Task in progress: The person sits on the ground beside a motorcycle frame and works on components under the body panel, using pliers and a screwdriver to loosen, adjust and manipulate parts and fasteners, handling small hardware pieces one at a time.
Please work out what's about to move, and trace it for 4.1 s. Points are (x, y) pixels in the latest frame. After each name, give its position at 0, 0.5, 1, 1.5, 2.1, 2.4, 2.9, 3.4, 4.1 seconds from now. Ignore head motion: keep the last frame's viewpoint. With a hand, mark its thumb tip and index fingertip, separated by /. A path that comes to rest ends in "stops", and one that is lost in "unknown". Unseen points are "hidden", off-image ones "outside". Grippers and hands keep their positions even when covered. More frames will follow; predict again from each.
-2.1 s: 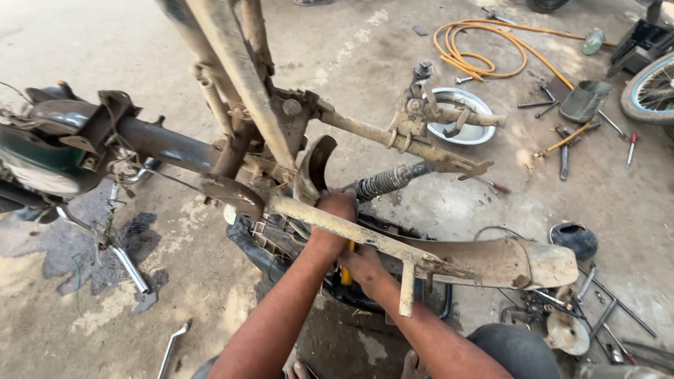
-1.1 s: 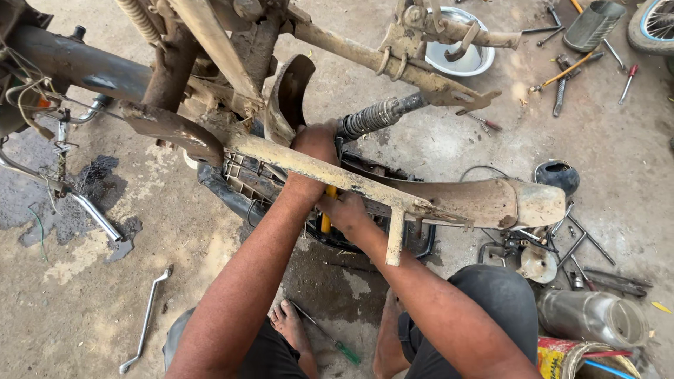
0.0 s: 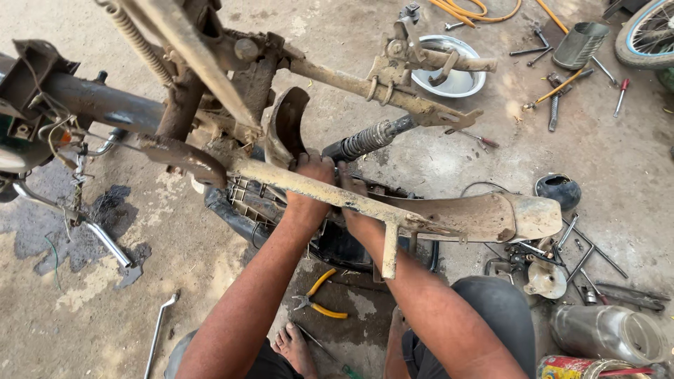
right hand: (342, 174)/(329, 197) (336, 149)/(321, 167) unknown

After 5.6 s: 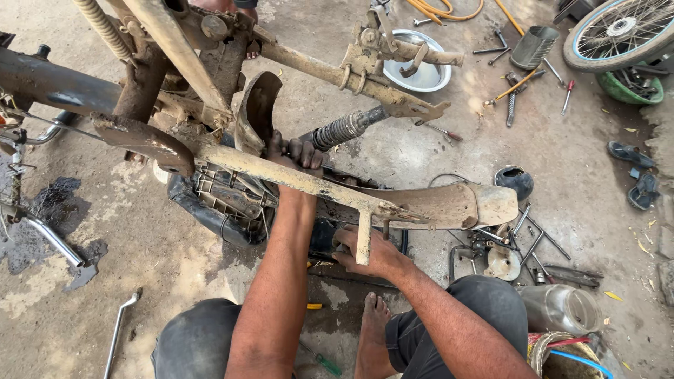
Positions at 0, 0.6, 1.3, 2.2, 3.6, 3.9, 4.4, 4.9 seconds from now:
left hand: (269, 128)/(284, 146) (272, 121)/(290, 140) (282, 127)/(292, 132) (282, 136)/(291, 140) (279, 129)/(290, 133) (287, 132)/(299, 135) (286, 128)/(295, 131) unknown
right hand: (336, 258)/(340, 244) (334, 256)/(336, 243) (332, 249)/(333, 237) (329, 240)/(336, 229) (324, 300)/(319, 292) (297, 234)/(295, 224) (288, 186)/(289, 177) (290, 207)/(290, 197)

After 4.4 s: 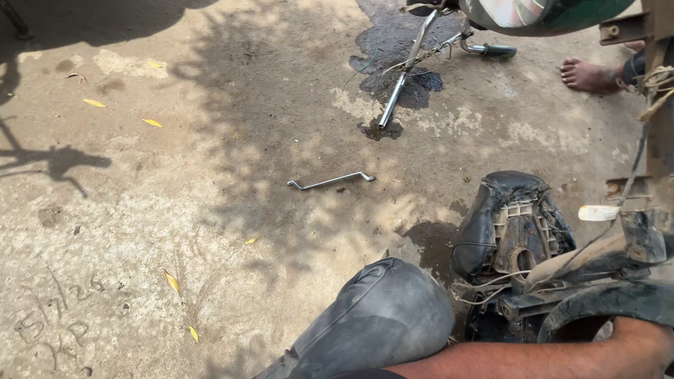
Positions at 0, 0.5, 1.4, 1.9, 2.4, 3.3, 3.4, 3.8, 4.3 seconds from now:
chrome tubular socket wrench: hidden hidden (647, 324) (637, 317) (628, 310) hidden hidden hidden hidden
right hand: (550, 299)/(557, 294) (527, 311)/(535, 304) outside (577, 378)/outside outside (579, 372)/(557, 369) (578, 370)/(556, 369) (576, 374)/(554, 367) outside/(580, 368)

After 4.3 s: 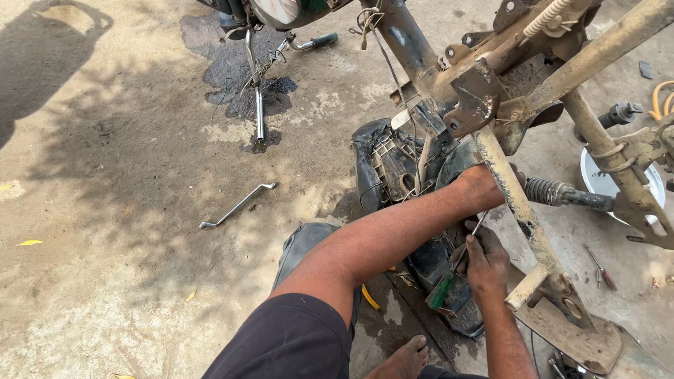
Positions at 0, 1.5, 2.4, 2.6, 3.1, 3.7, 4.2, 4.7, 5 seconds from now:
green-handled screwdriver: (459, 260) (462, 262) (483, 235) (488, 225) (476, 228) (464, 218) (476, 215) (471, 207) (487, 203)
left hand: (515, 195)/(518, 185) (488, 182)/(491, 177) (491, 195)/(497, 183) (470, 216)/(472, 202) (423, 255)/(443, 222) (419, 233)/(424, 216) (438, 231)/(431, 213) (430, 219)/(427, 203) (445, 212)/(446, 192)
right hand: (468, 238)/(465, 231) (470, 224)/(462, 223) (493, 206)/(488, 202) (496, 198)/(487, 197) (470, 202)/(466, 198) (475, 192)/(483, 188) (476, 188)/(491, 181) (478, 184)/(491, 182) (470, 183)/(489, 190)

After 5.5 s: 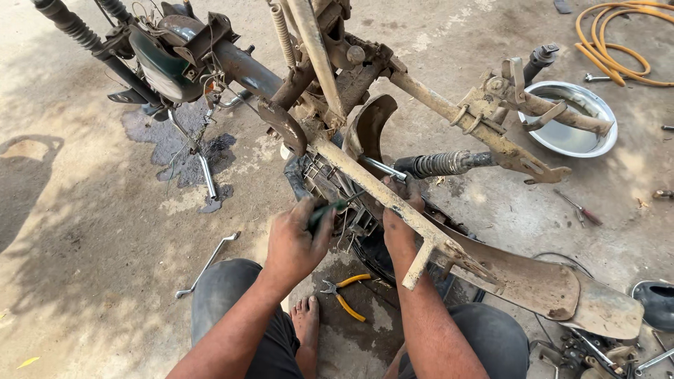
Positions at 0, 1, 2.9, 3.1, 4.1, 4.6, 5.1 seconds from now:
yellow-handled pliers: (343, 293) (343, 293) (343, 293) (343, 293) (343, 293) (354, 300) (416, 290)
green-handled screwdriver: (348, 200) (373, 238) (327, 305) stops
left hand: (334, 212)/(327, 208) (387, 240)/(374, 238) unknown
right hand: (388, 178)/(396, 172) (390, 179)/(408, 161) (435, 225)/(442, 221) (430, 213)/(434, 207) (312, 305)/(333, 294) (346, 300)/(357, 305) (421, 298)/(424, 291)

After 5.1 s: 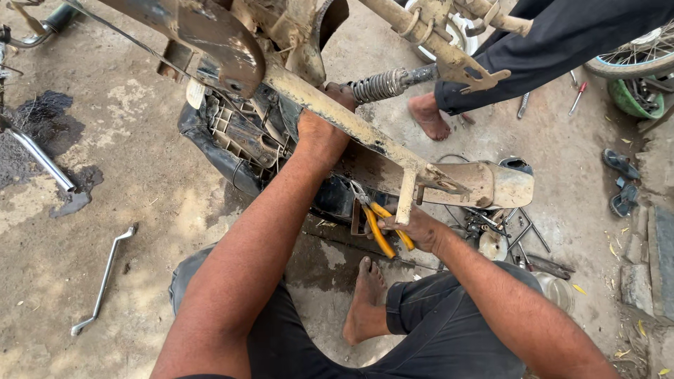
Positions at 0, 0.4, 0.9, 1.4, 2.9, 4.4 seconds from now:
yellow-handled pliers: (375, 217) (386, 173) (379, 164) (365, 143) (366, 132) (360, 139)
left hand: (345, 107)/(340, 97) (333, 114)/(332, 104) (327, 119)/(329, 102) (325, 112)/(329, 101) (326, 108)/(327, 107) (317, 104)/(317, 99)
right hand: (379, 223)/(374, 216) (366, 183)/(366, 188) (352, 172)/(345, 177) (333, 184)/(335, 183) (320, 154)/(327, 128) (297, 160)/(302, 154)

